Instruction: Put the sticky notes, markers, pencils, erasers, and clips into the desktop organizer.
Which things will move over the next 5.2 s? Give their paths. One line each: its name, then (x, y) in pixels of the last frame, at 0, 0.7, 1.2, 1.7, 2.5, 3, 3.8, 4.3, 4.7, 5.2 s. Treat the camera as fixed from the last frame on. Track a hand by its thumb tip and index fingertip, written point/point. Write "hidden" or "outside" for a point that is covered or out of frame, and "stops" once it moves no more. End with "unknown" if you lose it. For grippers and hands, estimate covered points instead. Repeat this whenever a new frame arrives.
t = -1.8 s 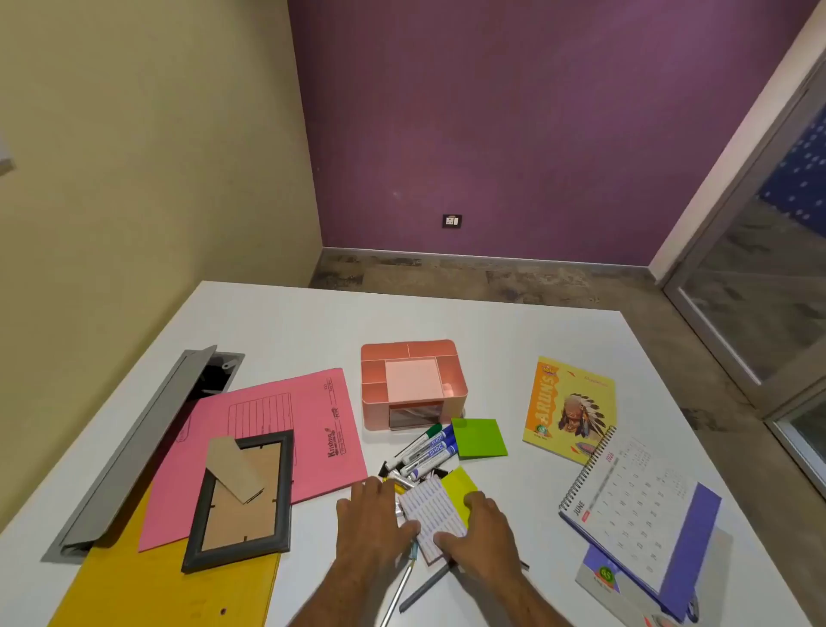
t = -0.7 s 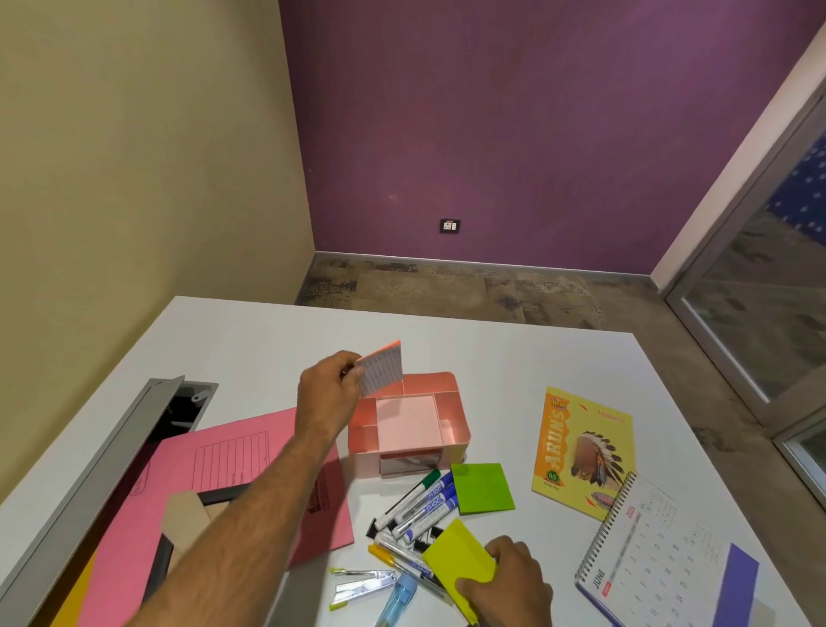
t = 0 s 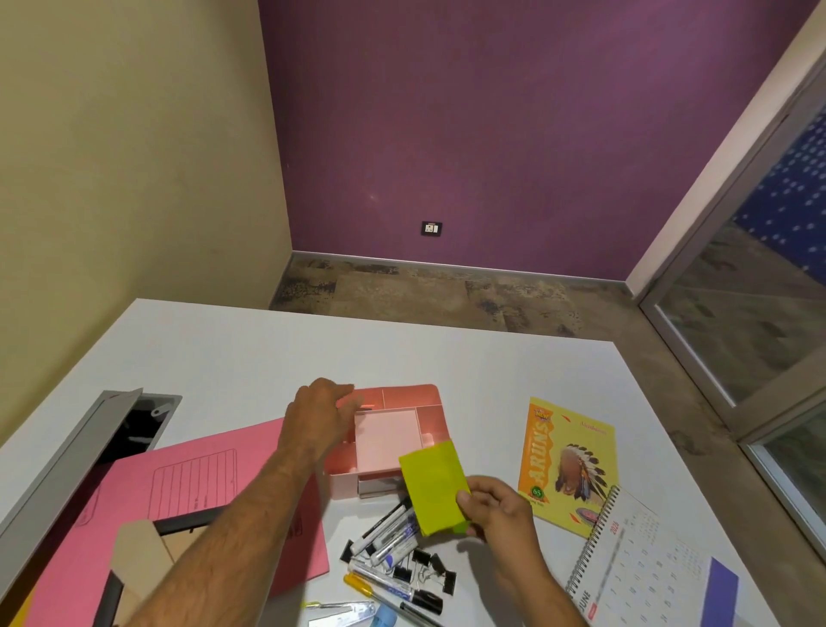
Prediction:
yellow sticky note pad: (435, 486) (356, 369) (357, 400) (358, 399) (359, 398) (359, 398) hidden hidden hidden hidden
green sticky note pad: (466, 502) (462, 504) (466, 510) (480, 480) (373, 371) (360, 402) (351, 403) stops
blue-capped marker: hidden hidden hidden hidden hidden (420, 546) (461, 422) (445, 450) (432, 459) (432, 459)
blue-capped marker: (399, 548) (399, 548) (399, 548) (399, 548) (399, 548) (399, 548) (399, 548) (399, 548) (437, 527) (491, 455)
blue-capped marker: (391, 537) (391, 537) (391, 537) (391, 537) (391, 537) (391, 537) (391, 537) (391, 537) (391, 537) (427, 538)
left hand: (357, 394)/(352, 391) (343, 363)/(340, 357) (339, 390)/(344, 384) (398, 414)/(397, 413) (357, 374)/(351, 370) (342, 402)/(348, 401) (411, 468)/(406, 462) (405, 560)/(394, 544) (415, 548)/(405, 542) (406, 544)/(396, 520)
right hand: (459, 501)/(460, 491) (459, 502)/(493, 493) (463, 532)/(494, 522) (497, 510)/(510, 505) (449, 530)/(435, 502) (452, 562)/(438, 531) (468, 425)/(478, 414) (448, 456)/(444, 447) (471, 491)/(483, 482) (509, 446)/(529, 430)

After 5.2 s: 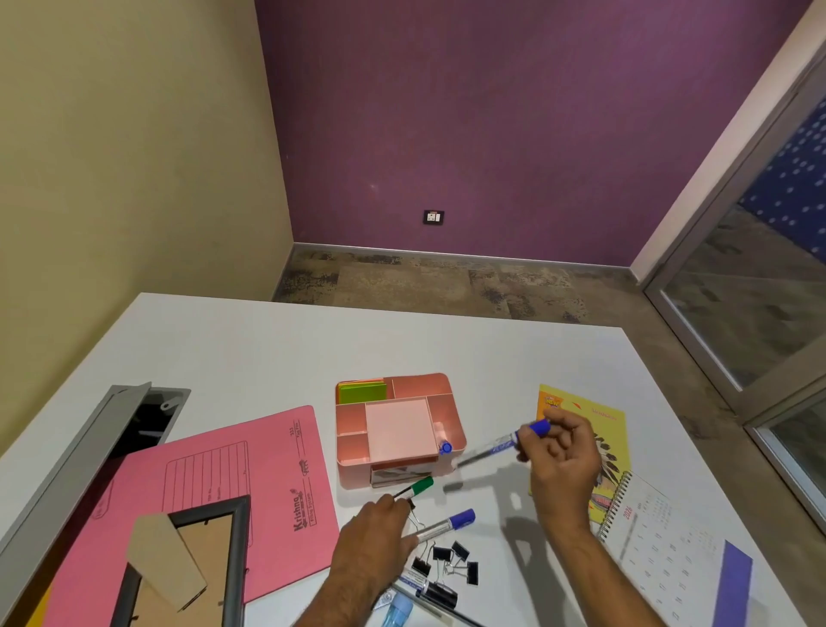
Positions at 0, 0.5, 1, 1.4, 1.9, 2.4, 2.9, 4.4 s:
blue-capped marker: (506, 442) (463, 428) (452, 440) (452, 440) (452, 440) hidden hidden hidden
blue-capped marker: (443, 526) (444, 523) (454, 478) (482, 403) (453, 427) (440, 405) stops
green-capped marker: (412, 490) (412, 490) (412, 490) (401, 498) (401, 495) (429, 489) (452, 483) (468, 439)
left hand: (421, 532)/(410, 508) (423, 525)/(413, 515) (426, 497)/(425, 495) (385, 513)/(378, 498) (381, 504)/(385, 487) (396, 487)/(407, 474) (413, 510)/(405, 485) (389, 553)/(398, 544)
right hand: (524, 433)/(544, 417) (468, 435)/(467, 419) (466, 471)/(471, 453) (492, 407)/(503, 394) (459, 426)/(453, 410) (467, 433)/(471, 409) (480, 464)/(487, 445) (484, 440)/(484, 426)

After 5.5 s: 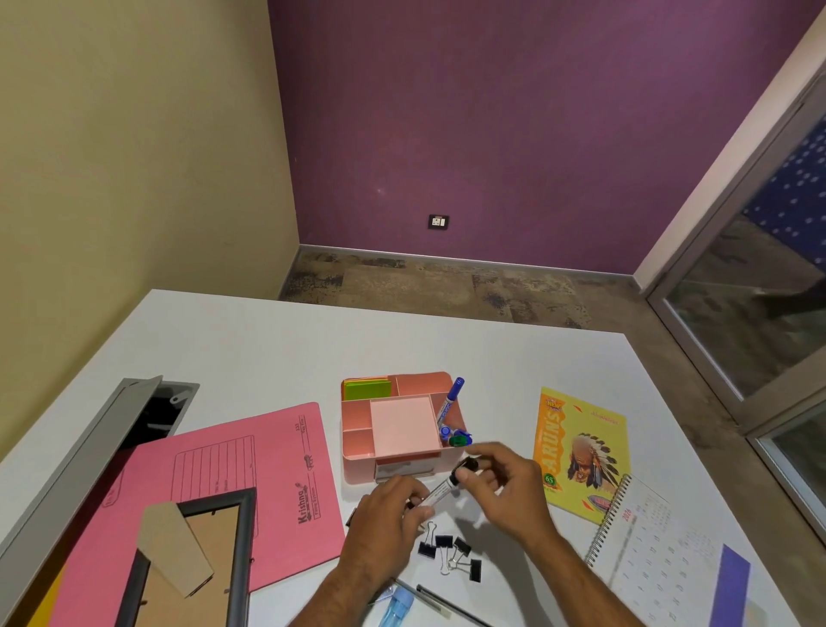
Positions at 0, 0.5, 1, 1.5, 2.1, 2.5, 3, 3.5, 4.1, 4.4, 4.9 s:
black-capped marker: (447, 485) (496, 392) (459, 428) stops
yellow-capped pen: (423, 599) (423, 599) (423, 599) (417, 596) (418, 580) (425, 525) (479, 366) (469, 366) (456, 386) stops
dark grey pencil: (454, 606) (454, 606) (454, 606) (454, 606) (454, 606) (454, 606) (471, 616) (469, 608) (482, 521) (470, 481) (491, 390)
left hand: (431, 508)/(429, 502) (408, 531)/(406, 506) (382, 518)/(374, 498) (399, 546)/(397, 543) (390, 552)/(392, 550) (422, 516)/(422, 490) (431, 590)/(440, 566) (427, 577)/(431, 561) (425, 528)/(431, 535) (409, 504)/(424, 515) (442, 579)/(418, 572)
right hand: (462, 470)/(464, 448) (508, 391)/(522, 376) (466, 428)/(463, 420) (486, 459)/(488, 432) (450, 542)/(444, 526) (427, 512)/(421, 482) (490, 357)/(496, 336) (478, 363)/(482, 343) (468, 392)/(463, 392) (470, 421)/(476, 425) (510, 383)/(511, 382)

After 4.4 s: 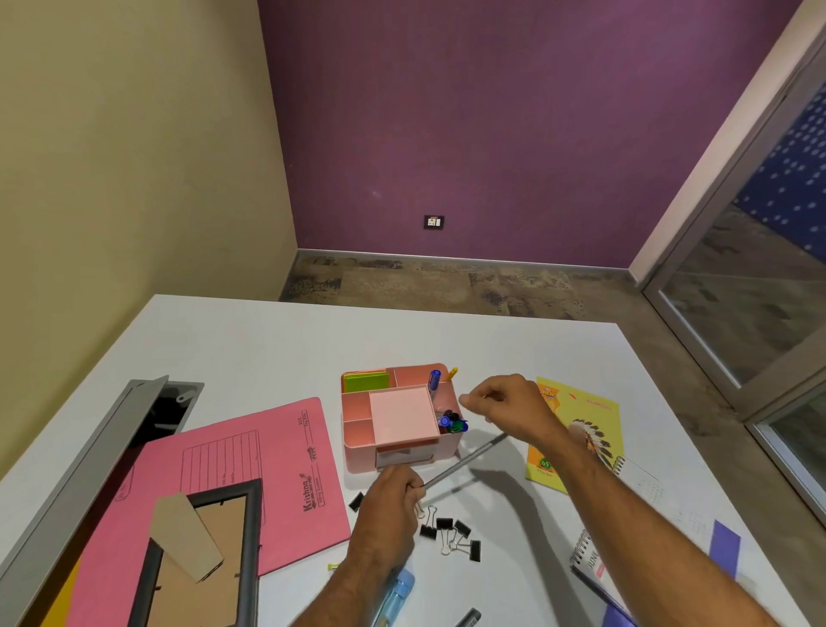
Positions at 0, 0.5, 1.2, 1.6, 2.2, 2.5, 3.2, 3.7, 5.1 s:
dark grey pencil: (465, 460) (479, 370) (456, 370) (449, 369) stops
grey capped pen: (469, 618) (469, 618) (442, 593) (441, 548) (436, 448) (442, 433) (442, 356) hidden hidden
short dark pencil: hidden hidden hidden hidden (443, 519) (431, 516) (407, 455) (406, 398) (393, 374)
left hand: (409, 487)/(423, 496) (442, 554)/(418, 549) (396, 617)/(398, 585) (403, 578)/(406, 559) (444, 487)/(440, 476) (441, 474)/(439, 457) (392, 417)/(391, 405) (394, 370)/(390, 365) (327, 483)/(320, 455)
right hand: (465, 406)/(471, 409) (501, 367)/(501, 366) (459, 368)/(458, 362) (460, 375)/(469, 359) (444, 445)/(444, 427) (437, 416)/(441, 406) (438, 351)/(438, 342) (423, 370)/(418, 354) (415, 375)/(416, 371)

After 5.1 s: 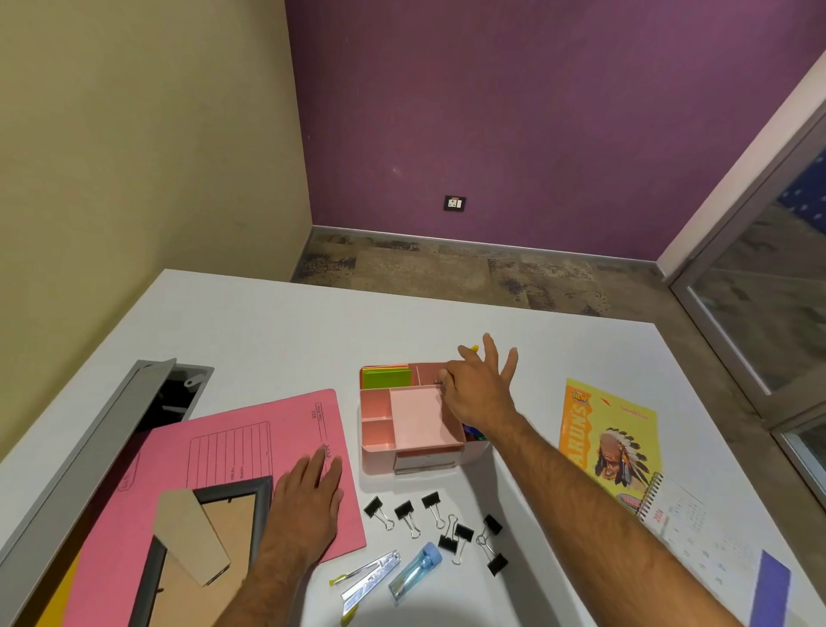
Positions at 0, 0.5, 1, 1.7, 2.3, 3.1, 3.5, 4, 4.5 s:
light blue glue tube: (414, 570) (414, 570) (421, 561) (385, 403) (371, 413) stops
yellow and silver stapler: (368, 580) (368, 580) (368, 580) (377, 567) (387, 558) (404, 432) (393, 427) (382, 440) (386, 435)
left hand: (342, 485)/(335, 453) (343, 487)/(336, 451) (343, 503)/(343, 484) (395, 580)/(372, 562) (398, 525)/(399, 516) (345, 453)/(349, 455) (348, 516)/(333, 489) (352, 522)/(339, 506) (354, 553)/(343, 503)
right hand: (442, 374)/(443, 369) (425, 504)/(416, 479) (436, 555)/(428, 553) (386, 415)/(379, 397) (390, 423)/(384, 400) (409, 451)/(425, 411) (389, 445)/(376, 404) (378, 448)/(377, 409) (424, 459)/(425, 473)

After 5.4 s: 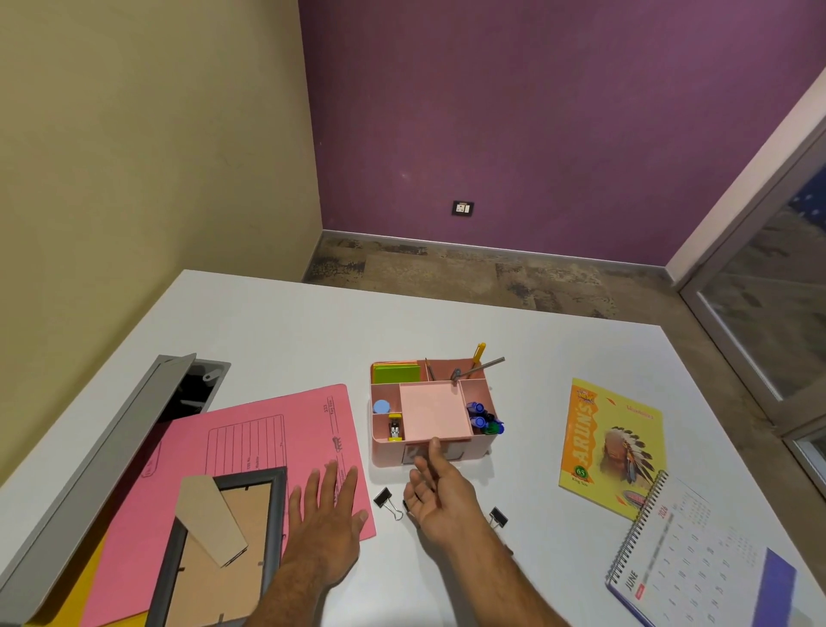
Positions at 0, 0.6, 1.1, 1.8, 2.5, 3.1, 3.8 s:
clear plastic organizer drawer: (432, 452) (445, 482) stops
black binder clip: (382, 498) (382, 498) (394, 501) (409, 521) (426, 544) (421, 548) (447, 500)
black binder clip: (412, 501) (412, 501) (420, 510) (429, 540) (452, 461) (442, 452) (449, 458)
black binder clip: hidden hidden (444, 531) (450, 569) stops
left hand: (362, 504)/(348, 459) (385, 514)/(385, 479) (399, 549)/(409, 509) (421, 555)/(431, 537) (419, 559)/(438, 520) (431, 563)/(426, 545) (458, 542)/(438, 512)
right hand: (426, 442)/(414, 455) (450, 518)/(453, 527) (433, 544)/(443, 498) (449, 579)/(448, 534) (465, 481)/(457, 473) (445, 461)/(440, 455) (470, 500)/(464, 494)

